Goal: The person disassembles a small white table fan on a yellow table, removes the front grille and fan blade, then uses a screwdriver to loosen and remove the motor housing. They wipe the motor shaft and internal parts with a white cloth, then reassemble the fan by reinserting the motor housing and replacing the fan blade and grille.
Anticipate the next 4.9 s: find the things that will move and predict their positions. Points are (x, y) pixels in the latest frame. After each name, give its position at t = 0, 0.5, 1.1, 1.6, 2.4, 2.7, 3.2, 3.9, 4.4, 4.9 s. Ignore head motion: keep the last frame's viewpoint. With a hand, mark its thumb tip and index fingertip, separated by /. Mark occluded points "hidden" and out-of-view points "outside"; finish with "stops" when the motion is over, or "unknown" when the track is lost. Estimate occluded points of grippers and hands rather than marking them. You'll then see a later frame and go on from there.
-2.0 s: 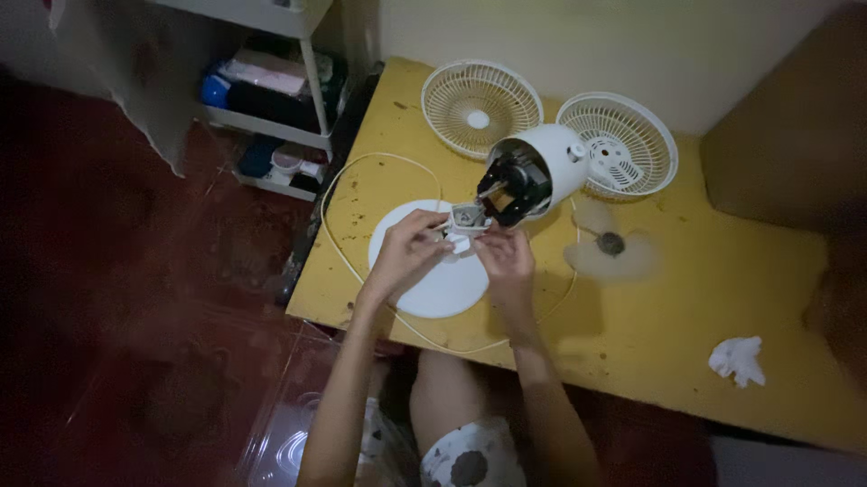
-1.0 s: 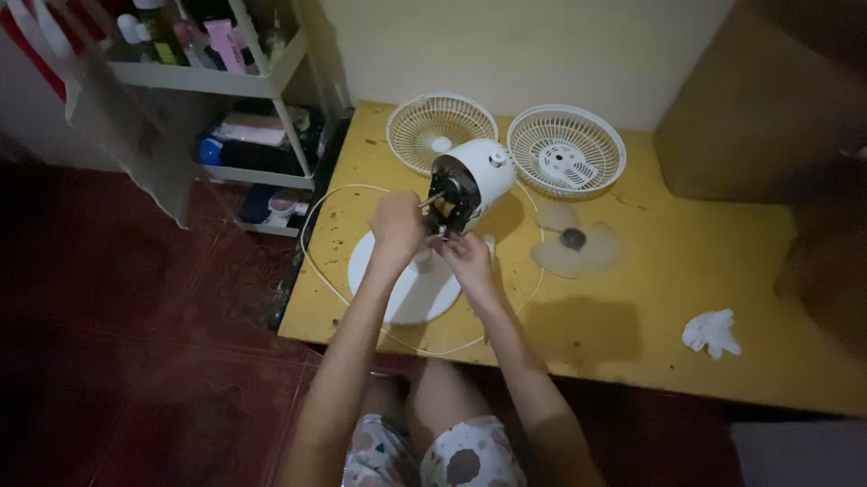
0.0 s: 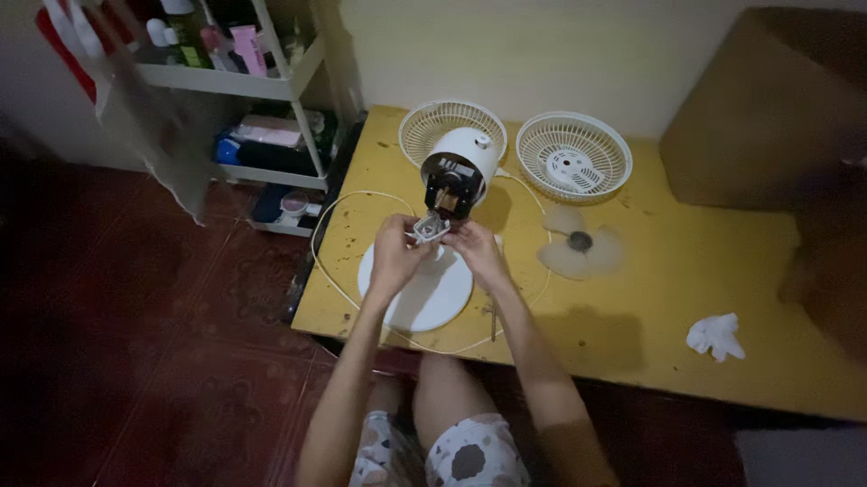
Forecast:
white table fan body: (436, 223) (431, 224) (438, 227) (446, 249) (437, 233) (435, 227) (429, 231) (426, 218) (427, 220) (423, 226)
left hand: (434, 244)/(417, 227) (437, 256)/(414, 213) (447, 255)/(431, 225) (447, 272)/(434, 240) (445, 258)/(429, 231) (445, 258)/(425, 228) (441, 263)/(396, 225) (454, 210)/(403, 181) (450, 218)/(418, 186) (444, 233)/(404, 189)
right hand: (447, 238)/(444, 225) (450, 234)/(442, 224) (472, 221)/(474, 191) (487, 237)/(484, 211) (470, 224)/(469, 199) (470, 219)/(477, 188) (470, 211)/(503, 171) (467, 210)/(457, 195) (451, 221)/(453, 194) (456, 218)/(451, 201)

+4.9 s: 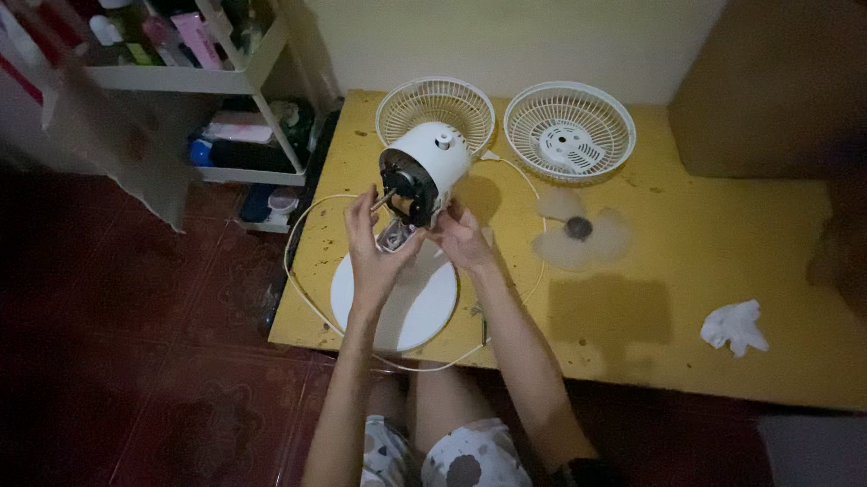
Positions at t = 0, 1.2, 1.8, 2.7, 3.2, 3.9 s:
left hand: (422, 237)/(374, 190) (433, 227)/(394, 192) (429, 227)/(382, 193) (415, 228)/(386, 186) (413, 241)/(378, 191) (406, 262)/(387, 229)
right hand: (440, 214)/(435, 195) (456, 209)/(436, 200) (436, 225)/(431, 198) (432, 228)/(428, 203) (446, 225)/(435, 203) (390, 265)/(403, 227)

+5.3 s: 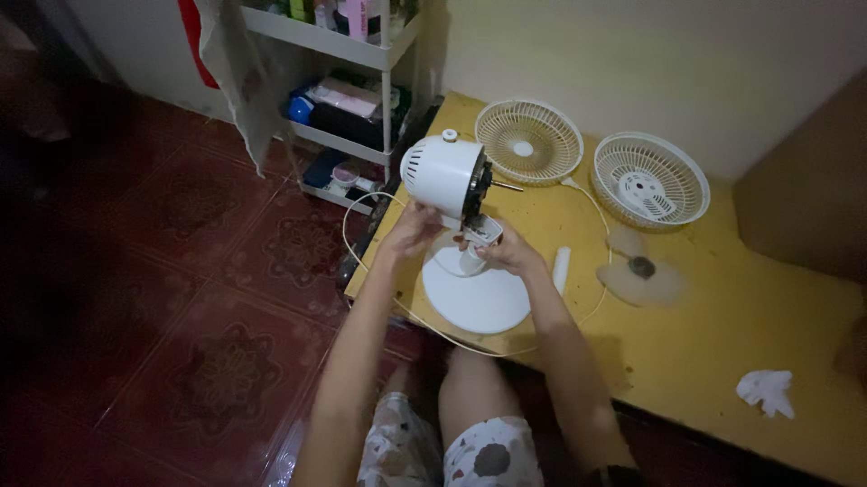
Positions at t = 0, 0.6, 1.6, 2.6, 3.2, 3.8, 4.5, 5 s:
white table fan body: (467, 230) (469, 228) (468, 226) (486, 254) (488, 255) (475, 226) (467, 222) (459, 216)
crumpled white cloth: (767, 391) (767, 391) (767, 391) (767, 391) (767, 391) (767, 391) (767, 391) (742, 371)
left hand: (438, 211)/(437, 190) (416, 196)/(454, 185) (397, 202)/(396, 174) (471, 247)/(447, 204) (469, 245)/(441, 205) (416, 202)/(390, 181) (410, 166)/(421, 157) (412, 190)/(422, 183)
right hand: (478, 254)/(464, 228) (481, 256)/(465, 235) (479, 246)/(477, 214) (507, 259)/(536, 191) (493, 259)/(539, 193) (497, 245)/(510, 214) (590, 255)/(597, 237) (740, 359)/(752, 361)

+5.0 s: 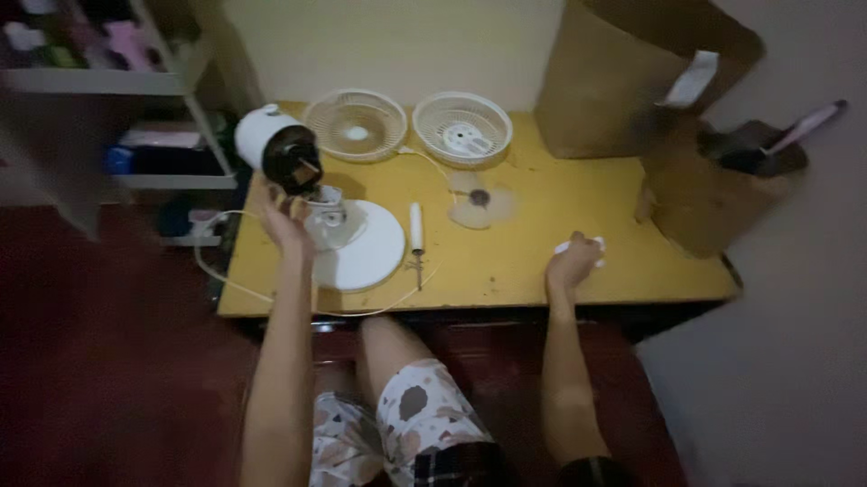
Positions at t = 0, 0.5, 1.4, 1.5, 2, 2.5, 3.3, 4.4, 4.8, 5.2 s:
white table fan body: (320, 200) (325, 199) (330, 206) (331, 205) (330, 202) (330, 200) (327, 205) (332, 205) (323, 203) (338, 206)
crumpled white cloth: (580, 249) (411, 208) (332, 194) (331, 194) (323, 196) (352, 184) (314, 198) (380, 193) (385, 193) (390, 194)
left hand: (264, 188)/(275, 181) (292, 195)/(292, 177) (300, 202)/(333, 194) (301, 202)/(331, 192) (299, 195)/(335, 186) (294, 195)/(316, 181) (289, 196)/(302, 179) (290, 194)/(309, 180) (289, 198)/(308, 184) (304, 203)/(325, 191)
right hand: (575, 241)/(584, 239) (415, 207)/(410, 194) (335, 197)/(331, 180) (333, 198)/(326, 171) (331, 208)/(332, 201) (348, 183)/(352, 176) (324, 209)/(318, 196) (385, 199)/(382, 190) (341, 207)/(340, 200) (398, 196)/(391, 185)

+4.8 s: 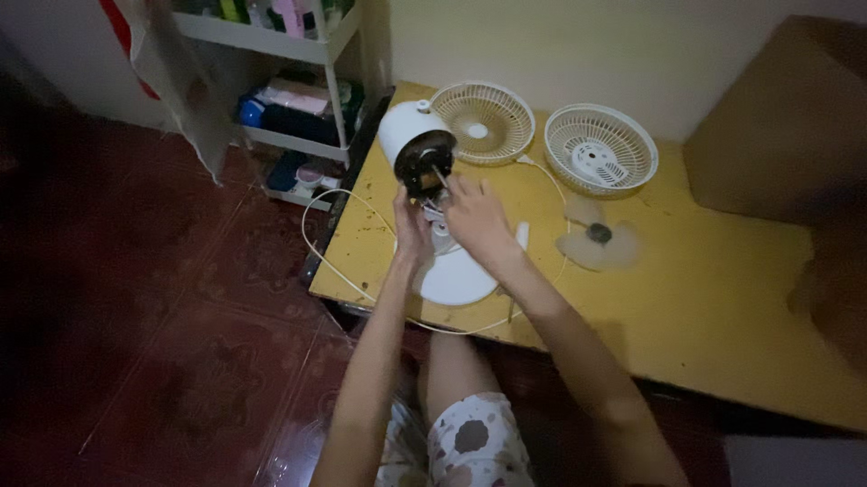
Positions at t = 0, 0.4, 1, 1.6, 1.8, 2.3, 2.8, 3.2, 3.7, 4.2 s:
white table fan body: (433, 203) (447, 209) (442, 205) (446, 209) (446, 209) (434, 214) (421, 217) (419, 207) (423, 215) (426, 214)
crumpled white cloth: (508, 211) (509, 211) (452, 229) (506, 230) (477, 237) (516, 236) (509, 233) (459, 278) (390, 340) (439, 203)
left hand: (401, 191)/(419, 178) (413, 198)/(434, 188) (419, 211)/(433, 204) (460, 263)/(440, 228) (434, 240)/(424, 227) (459, 243)/(427, 217) (434, 250)/(421, 215) (427, 249)/(412, 206) (382, 220)/(378, 201) (415, 215)/(425, 199)
right hand: (454, 214)/(453, 205) (514, 212)/(508, 199) (459, 249)/(456, 235) (505, 239)/(503, 232) (475, 241)/(476, 230) (513, 249)/(521, 240) (516, 240)/(515, 233) (430, 290)/(432, 270) (406, 329)/(391, 324) (423, 205)/(443, 199)

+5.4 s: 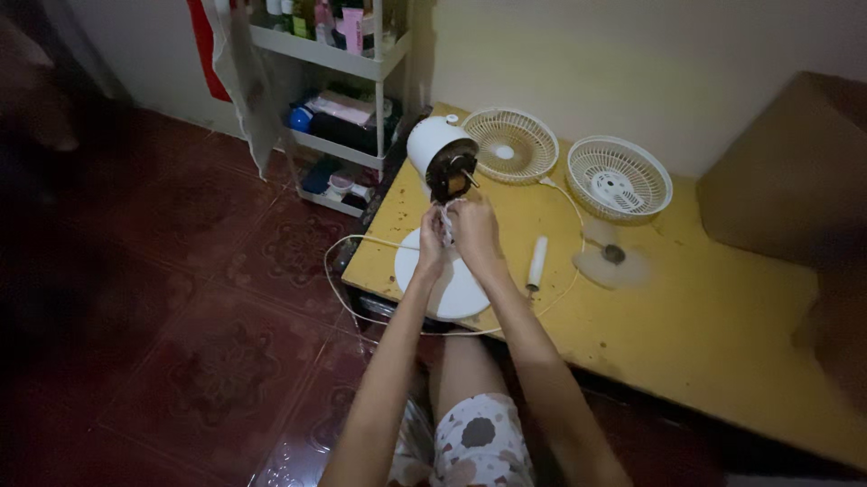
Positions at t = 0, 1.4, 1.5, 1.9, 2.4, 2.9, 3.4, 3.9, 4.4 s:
crumpled white cloth: (450, 214) (478, 205) (494, 193) (456, 209) (483, 193) (456, 202) (461, 207) (461, 204) (472, 195)
right hand: (450, 214)/(447, 209) (473, 196)/(477, 191) (479, 198)/(479, 191) (460, 208)/(461, 199) (480, 197)/(480, 188) (457, 211)/(451, 206) (469, 208)/(463, 203) (472, 212)/(453, 203) (474, 213)/(472, 203)

